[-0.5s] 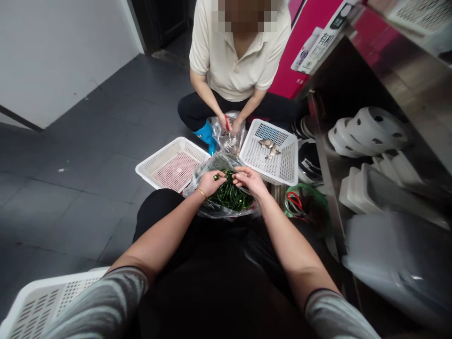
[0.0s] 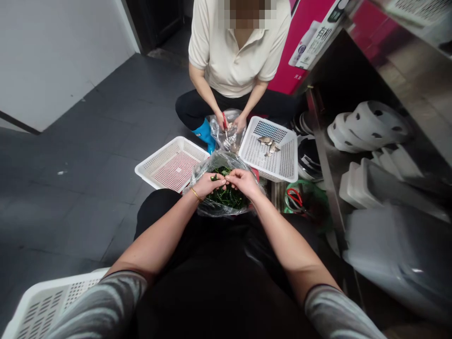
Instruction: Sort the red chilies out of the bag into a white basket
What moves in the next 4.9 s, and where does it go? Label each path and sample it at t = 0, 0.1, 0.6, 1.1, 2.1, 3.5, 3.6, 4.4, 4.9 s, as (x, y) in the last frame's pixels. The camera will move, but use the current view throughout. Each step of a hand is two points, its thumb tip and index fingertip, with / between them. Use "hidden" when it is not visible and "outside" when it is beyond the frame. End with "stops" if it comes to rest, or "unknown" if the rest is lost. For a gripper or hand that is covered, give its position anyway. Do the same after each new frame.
left hand: (229, 181)/(227, 183) (230, 181)/(227, 184) (229, 187)/(227, 183) (222, 172)/(220, 174) (223, 175)/(218, 177) (224, 178)/(216, 180) (224, 179)/(217, 181) (221, 175)/(218, 178) (223, 178)/(221, 176)
right hand: (225, 176)/(229, 181) (224, 176)/(228, 181) (233, 187)/(235, 190) (228, 180)/(232, 187) (236, 176)/(238, 179) (226, 180)/(229, 185) (227, 178)/(229, 181) (221, 184)/(223, 193) (230, 188)/(230, 189)

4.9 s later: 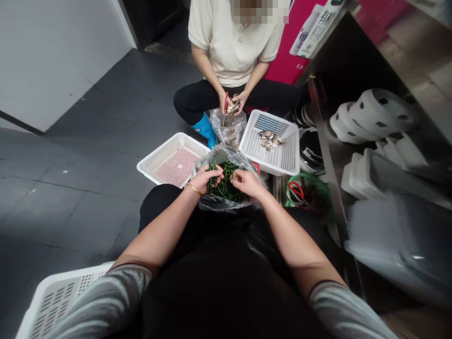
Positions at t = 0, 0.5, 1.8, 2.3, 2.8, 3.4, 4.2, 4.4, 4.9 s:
first bunch of green chilies: (213, 176) (213, 177) (214, 173) (217, 174) (213, 175) (206, 175) (215, 183) (190, 164) (177, 163)
left hand: (223, 172)/(221, 170) (225, 172)/(221, 177) (227, 180)/(223, 176) (229, 185)/(225, 181) (224, 184)/(221, 181) (217, 173)/(214, 172) (228, 186)/(224, 184) (205, 163)/(200, 162) (183, 140)/(180, 137)
right hand: (230, 181)/(230, 182) (229, 182)/(232, 181) (233, 177)/(232, 177) (228, 184)/(228, 187) (221, 183)/(226, 192) (220, 193)/(224, 192) (228, 171)/(228, 177) (235, 180)/(233, 176) (234, 174)/(233, 176)

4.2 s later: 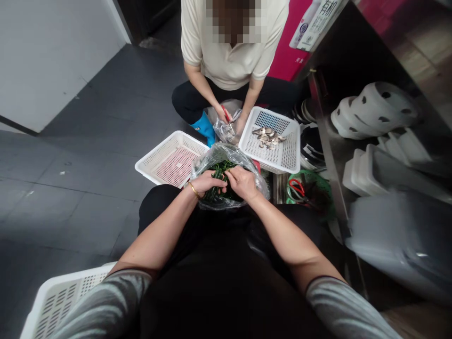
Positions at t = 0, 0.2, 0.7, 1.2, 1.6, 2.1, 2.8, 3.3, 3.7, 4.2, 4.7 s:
first bunch of green chilies: (215, 183) (188, 164) (175, 162) stops
second bunch of green chilies: hidden hidden hidden hidden hidden (221, 168) (217, 172) (222, 173) (202, 167) (221, 178) (219, 187)
left hand: (228, 186)/(223, 184) (204, 163)/(199, 162) (181, 139)/(177, 136) (229, 178)/(227, 171) (227, 170)/(225, 175) (225, 168)/(226, 170) (228, 170)/(219, 175) (232, 174)/(227, 179) (217, 163)/(209, 166) (231, 183)/(226, 185) (235, 189)/(216, 195)
right hand: (228, 170)/(228, 176) (235, 179)/(233, 174) (234, 172)/(233, 174) (233, 163)/(234, 167) (232, 168)/(229, 165) (234, 171)/(231, 171) (229, 181)/(230, 182) (230, 165)/(232, 170) (219, 195)/(221, 195) (229, 169)/(232, 172) (228, 180)/(232, 185)

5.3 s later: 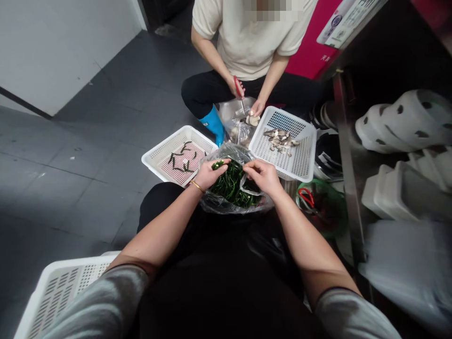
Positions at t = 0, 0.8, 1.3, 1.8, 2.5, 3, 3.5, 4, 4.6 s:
second bunch of green chilies: (218, 166) (224, 178) (221, 175) (222, 175) (222, 175) (210, 169) (221, 166) (205, 161) (209, 167)
left hand: (230, 168)/(230, 163) (237, 182)/(230, 180) (226, 176)/(223, 174) (233, 173)/(225, 177) (236, 175)/(223, 180) (225, 175)/(214, 174) (236, 173)/(227, 169) (219, 166)/(211, 164) (223, 175)/(215, 169)
right hand: (243, 168)/(243, 170) (236, 170)/(239, 175) (232, 178)/(240, 182) (234, 174)/(234, 172) (235, 170)/(238, 177) (233, 172)/(231, 169) (231, 165)/(230, 169) (217, 177)/(220, 180) (218, 169)/(225, 175)

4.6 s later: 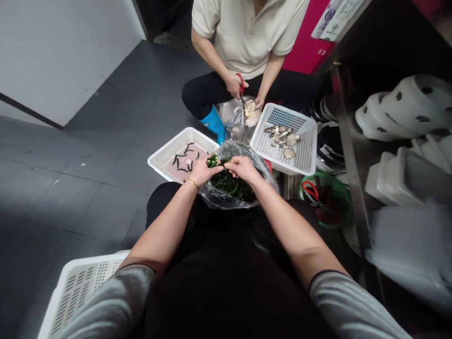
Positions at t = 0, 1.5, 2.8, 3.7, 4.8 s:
second bunch of green chilies: (213, 162) (213, 163) hidden (188, 162) (188, 162)
right hand: (221, 165)/(228, 170) (236, 180)/(234, 175) (232, 179)/(229, 173) (234, 184)/(237, 193) (237, 183)/(234, 181)

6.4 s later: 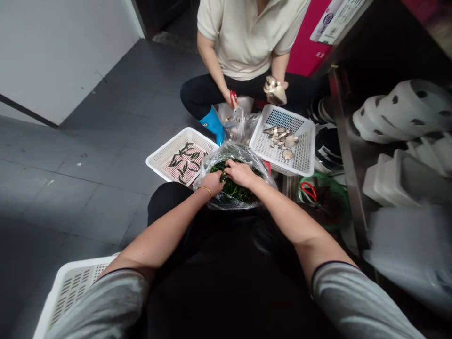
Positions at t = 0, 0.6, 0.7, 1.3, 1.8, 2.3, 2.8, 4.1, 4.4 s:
third bunch of green chilies: (222, 178) (220, 172) (217, 173) (221, 173) (221, 173) (208, 168) (217, 166) (203, 174) (199, 168)
left hand: (224, 182)/(222, 179) (229, 175)/(224, 177) (227, 174)/(220, 176) (232, 178)/(228, 174) (230, 182)/(225, 183) (219, 172)/(218, 172) (228, 172)/(222, 175) (209, 160)/(210, 165) (215, 165)/(210, 166)
right hand: (227, 174)/(226, 174) (235, 164)/(234, 174) (232, 168)/(233, 176) (235, 164)/(240, 167) (226, 168)/(229, 173) (229, 186)/(227, 187) (233, 171)/(236, 171) (227, 188)/(229, 185) (229, 171)/(228, 172)

